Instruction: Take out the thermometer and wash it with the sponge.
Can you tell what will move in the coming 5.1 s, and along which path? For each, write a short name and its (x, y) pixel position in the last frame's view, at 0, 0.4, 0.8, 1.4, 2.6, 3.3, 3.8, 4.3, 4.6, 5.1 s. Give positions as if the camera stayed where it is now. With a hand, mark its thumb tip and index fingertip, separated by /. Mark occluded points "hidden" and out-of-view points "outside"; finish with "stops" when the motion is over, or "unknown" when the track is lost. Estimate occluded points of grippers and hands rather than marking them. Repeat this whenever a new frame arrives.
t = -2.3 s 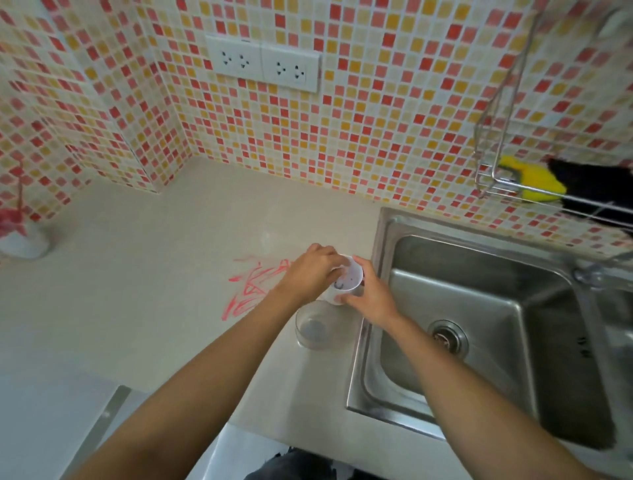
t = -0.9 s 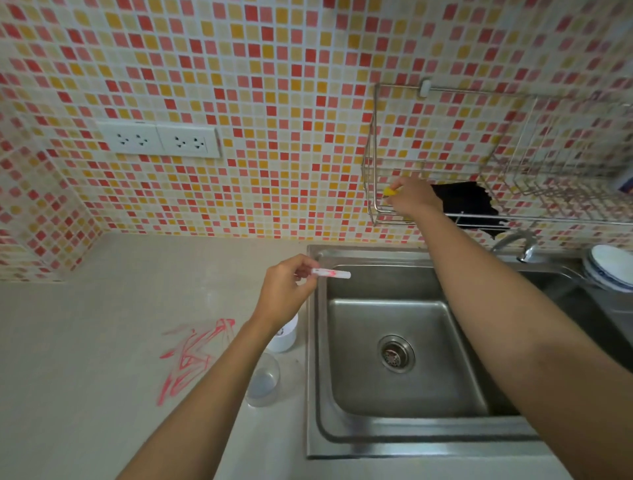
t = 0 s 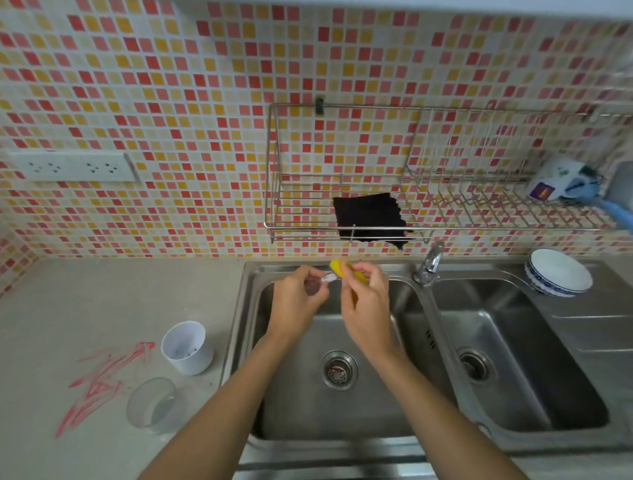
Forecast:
small white thermometer stick: (327, 278) (352, 278) (348, 276) (354, 283) (366, 282) (374, 278) (372, 285) (400, 296) (423, 291) (427, 294)
yellow and green sponge: (346, 271) (366, 278) (359, 284) (368, 284) (378, 286) (390, 274) (384, 282) (437, 292) (426, 291) (439, 311)
left hand: (326, 285)/(325, 276) (347, 286)/(345, 277) (348, 283)/(347, 274) (352, 285)/(351, 285) (359, 276)/(362, 286) (363, 280)/(362, 279) (367, 286)/(368, 285) (388, 294)/(390, 292) (421, 291)/(421, 284) (425, 288)/(429, 280)
right hand: (344, 283)/(342, 260) (370, 280)/(365, 259) (365, 289)/(359, 265) (362, 297)/(362, 273) (377, 298)/(379, 273) (387, 284)/(388, 263) (387, 298)/(386, 274) (434, 299)/(436, 286) (418, 294)/(427, 274) (439, 306)/(449, 289)

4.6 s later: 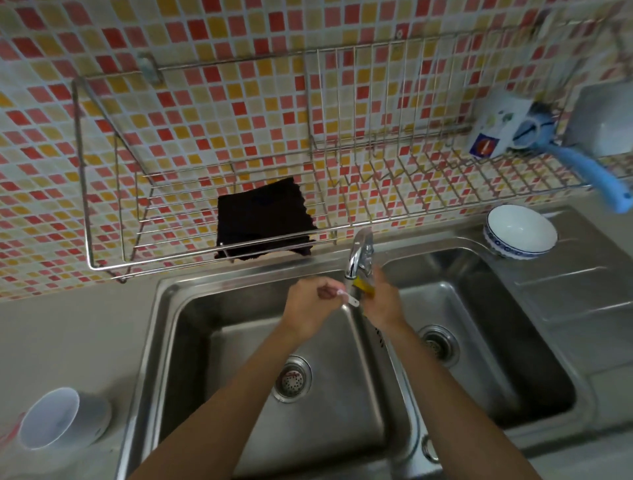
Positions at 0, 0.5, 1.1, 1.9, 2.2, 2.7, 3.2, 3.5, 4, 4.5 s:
small white thermometer stick: (348, 298) (352, 303) (347, 312) (253, 360) (255, 360) (263, 355) (240, 343) (224, 346) (211, 386) (136, 344)
yellow and green sponge: (364, 286) (382, 308) (378, 331) (346, 331) (350, 333) (363, 325) (369, 289) (353, 312) (306, 378) (143, 216)
left hand: (345, 300)/(345, 290) (349, 295)/(352, 284) (342, 302)/(344, 290) (240, 350)/(241, 341) (243, 349)/(242, 341) (247, 345)/(244, 343) (234, 341)/(228, 343) (226, 353)/(220, 351) (208, 392)/(207, 386) (124, 343)/(121, 336)
right hand: (355, 292)/(364, 265) (380, 302)/(392, 278) (381, 324)/(375, 305) (337, 306)/(332, 309) (344, 304)/(336, 311) (357, 291)/(352, 306) (368, 267)/(361, 263) (343, 316)/(340, 312) (308, 373)/(307, 355) (136, 201)/(143, 186)

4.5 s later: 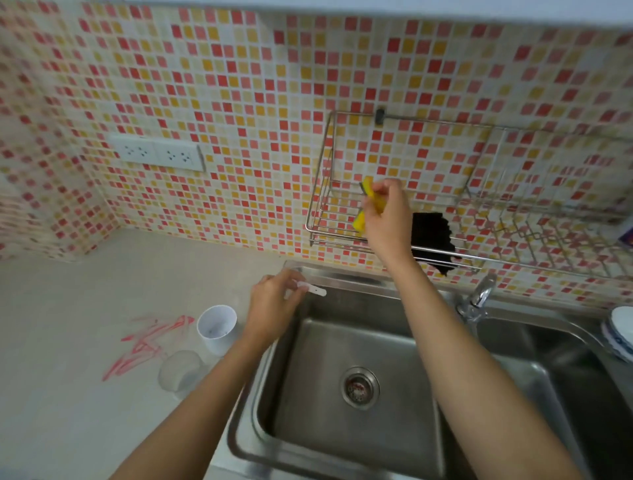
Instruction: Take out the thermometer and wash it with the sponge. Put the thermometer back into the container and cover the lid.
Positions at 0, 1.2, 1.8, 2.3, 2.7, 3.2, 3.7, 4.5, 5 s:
small white thermometer stick: (312, 289) (204, 326) (211, 318) (217, 321) hidden hidden hidden hidden hidden
yellow and green sponge: (368, 205) (356, 223) stops
white cup-shaped container lid: (219, 329) (221, 328) (223, 327) (226, 326) (223, 327) (230, 333) (210, 336) (185, 324) (189, 339)
clear plastic container cup: (183, 373) (183, 373) (183, 373) (183, 373) (183, 373) (177, 377) (154, 343) (164, 352) (177, 356)
left hand: (307, 285)/(303, 280) (201, 314)/(208, 309) (210, 307)/(215, 303) (213, 313)/(223, 308) (138, 395)/(163, 352) (183, 400)/(172, 364) (160, 365)/(151, 324) (184, 367)/(175, 330) (203, 365)/(192, 334)
right hand: (364, 195)/(370, 187) (211, 353)/(228, 317) (200, 345)/(224, 312) (198, 346)/(222, 314) (204, 351)/(228, 315) (210, 356)/(236, 324) (199, 362)/(216, 323) (175, 340)/(185, 292) (185, 359)/(177, 316)

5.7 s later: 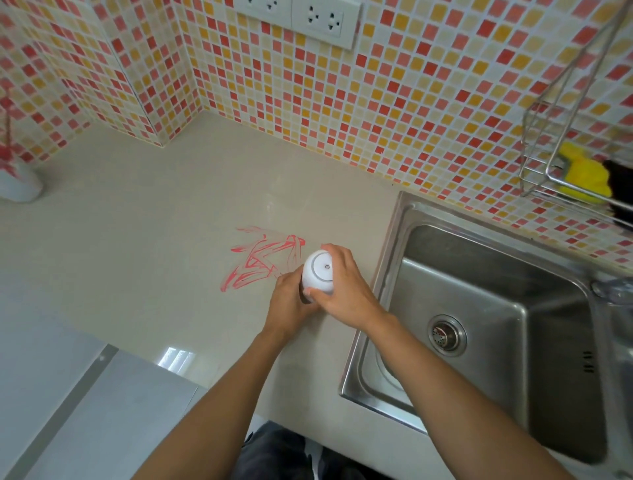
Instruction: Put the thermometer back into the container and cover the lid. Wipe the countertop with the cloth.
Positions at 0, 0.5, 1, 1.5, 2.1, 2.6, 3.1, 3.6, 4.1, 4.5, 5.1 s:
white cup-shaped container lid: (318, 273) (324, 277) (324, 277) (324, 277) (324, 277) (328, 276) (335, 276) (219, 185) (171, 187) (171, 188) (195, 161)
black cloth: (621, 193) (621, 193) (621, 193) (623, 204) outside (365, 313) (336, 347) (269, 289) (237, 331) (302, 205) (313, 183)
left hand: (328, 298)/(323, 278) (298, 274)/(280, 237) (563, 232)/(559, 178) (632, 199)/(607, 141) (545, 242)/(530, 183) (349, 277)/(326, 230) (339, 300)/(332, 254) (241, 203)/(202, 166) (193, 201)/(149, 168) (194, 201)/(152, 170) (222, 175)/(180, 150)
right hand: (306, 291)/(323, 246) (377, 284)/(396, 254) (618, 248)/outside (604, 195)/(627, 185) outside (383, 322)/(375, 314) (326, 347)/(327, 320) (225, 294)/(229, 269) (190, 332)/(204, 298) (267, 194)/(281, 180) (281, 172)/(296, 158)

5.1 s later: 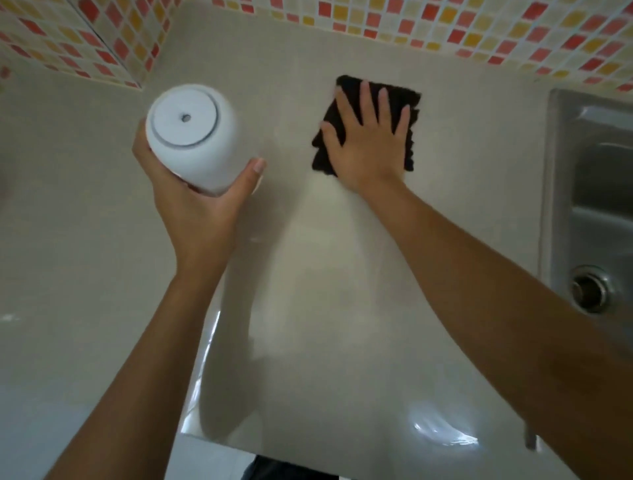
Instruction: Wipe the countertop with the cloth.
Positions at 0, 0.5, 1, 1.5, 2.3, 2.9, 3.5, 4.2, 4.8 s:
white cup-shaped container lid: (196, 138) (237, 171) (285, 174) (287, 173) (200, 100) (172, 150) (275, 172) (396, 221) (392, 226)
black cloth: (367, 127) (418, 160) (457, 329) (462, 345) (275, 313) (319, 216) (468, 191) (462, 329) (455, 337)
left hand: (259, 159)/(162, 121) (286, 195)/(203, 148) (332, 200)/(255, 152) (334, 201)/(263, 154) (261, 132)/(171, 77) (230, 178)/(141, 123) (324, 205)/(245, 135) (431, 258)/(384, 188) (408, 330)/(404, 303)
right hand: (332, 122)/(348, 91) (385, 156)/(401, 128) (420, 333)/(427, 286) (430, 334)/(455, 295) (237, 331)/(238, 281) (281, 223)/(291, 185) (439, 180)/(458, 156) (425, 319)/(442, 281) (496, 307)/(521, 273)

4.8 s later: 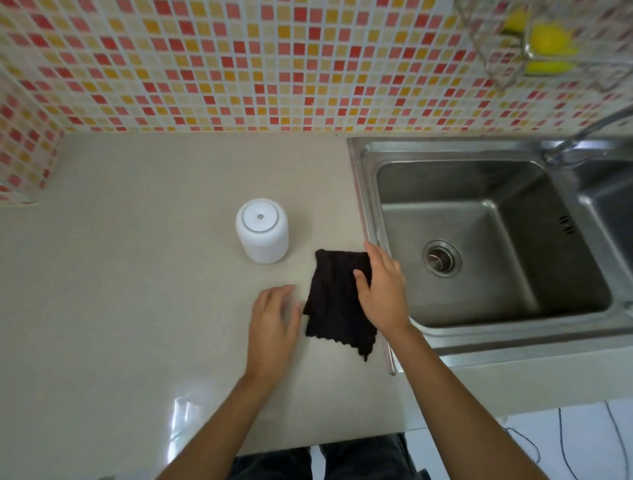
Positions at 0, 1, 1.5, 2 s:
black cloth: (340, 300) outside outside (595, 52)
left hand: (296, 302)/(291, 284) outside/(627, 99) outside (608, 56)/(573, 36)
right hand: (359, 268)/(368, 240) outside outside (609, 43)/(592, 26)

